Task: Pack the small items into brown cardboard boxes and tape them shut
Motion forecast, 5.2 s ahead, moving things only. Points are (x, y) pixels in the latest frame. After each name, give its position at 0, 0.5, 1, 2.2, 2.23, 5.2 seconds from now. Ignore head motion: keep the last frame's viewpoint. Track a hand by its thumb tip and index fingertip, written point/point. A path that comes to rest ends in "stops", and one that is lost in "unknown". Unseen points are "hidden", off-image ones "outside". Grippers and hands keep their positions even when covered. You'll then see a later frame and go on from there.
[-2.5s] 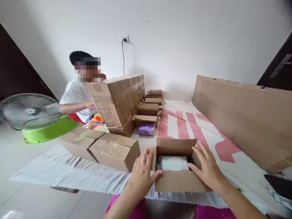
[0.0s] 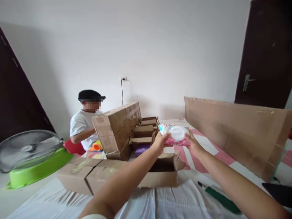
pink wet wipes pack: (175, 134) (185, 209) (170, 195) (160, 173) (160, 173) (150, 163)
left hand: (172, 134)/(170, 131) outside/(176, 202) (162, 212)/(159, 187) (153, 179)/(146, 170) (153, 179)/(146, 170) (145, 163)/(147, 156)

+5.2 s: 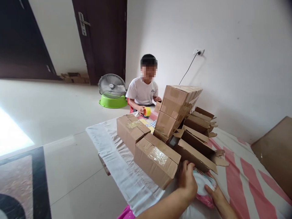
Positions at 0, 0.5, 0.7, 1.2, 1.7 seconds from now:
pink wet wipes pack: (203, 186) (198, 181) stops
left hand: (192, 174)/(196, 166) (198, 187)/(196, 170) stops

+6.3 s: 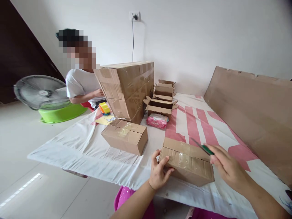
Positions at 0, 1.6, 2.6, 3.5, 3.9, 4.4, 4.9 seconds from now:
small taped cardboard box: (186, 162) (185, 161) (189, 166) (191, 164) (192, 163) (192, 163) (191, 166)
left hand: (170, 167)/(168, 157) (170, 166)/(168, 157) (170, 171)/(166, 160) (164, 161)/(166, 159) (164, 159)/(168, 158) (165, 160)/(168, 160) (157, 161)/(159, 162)

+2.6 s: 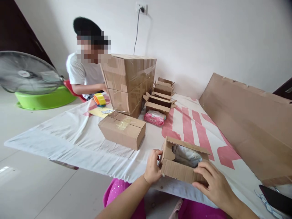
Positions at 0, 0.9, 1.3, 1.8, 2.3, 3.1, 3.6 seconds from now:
left hand: (167, 165)/(163, 155) (161, 156)/(163, 154) (161, 154)/(165, 154) (162, 155)/(165, 155) (155, 156)/(157, 156) unknown
right hand: (196, 180)/(195, 174) (193, 175)/(194, 168) (193, 175)/(194, 168) (193, 175)/(195, 169) (195, 181)/(196, 165) (282, 195)/(275, 202) unknown

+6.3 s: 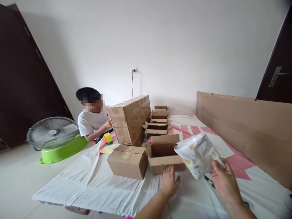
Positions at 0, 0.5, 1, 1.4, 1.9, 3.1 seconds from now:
small taped cardboard box: (166, 155) (159, 144) stops
white plastic packet: (198, 155) (194, 187) (196, 180) (187, 121) (176, 169) (157, 156)
left hand: (176, 177)/(175, 166) (170, 171)/(173, 165) (186, 185)/(182, 171) (182, 127)/(179, 124) (168, 180)/(165, 170) (163, 164)/(154, 157)
right hand: (213, 159)/(215, 160) (208, 185)/(209, 184) (207, 192)/(206, 182) (194, 129)/(196, 128) (183, 176)/(183, 168) (165, 160)/(167, 156)

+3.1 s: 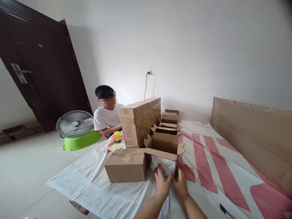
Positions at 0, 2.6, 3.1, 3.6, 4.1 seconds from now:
small taped cardboard box: (126, 165) (195, 218) (196, 217) outside (203, 215)
green utility knife: (227, 212) hidden hidden hidden outside
left hand: (169, 177)/(159, 166) outside/(171, 218) (171, 201)/(172, 201) (172, 200)/(172, 201) outside

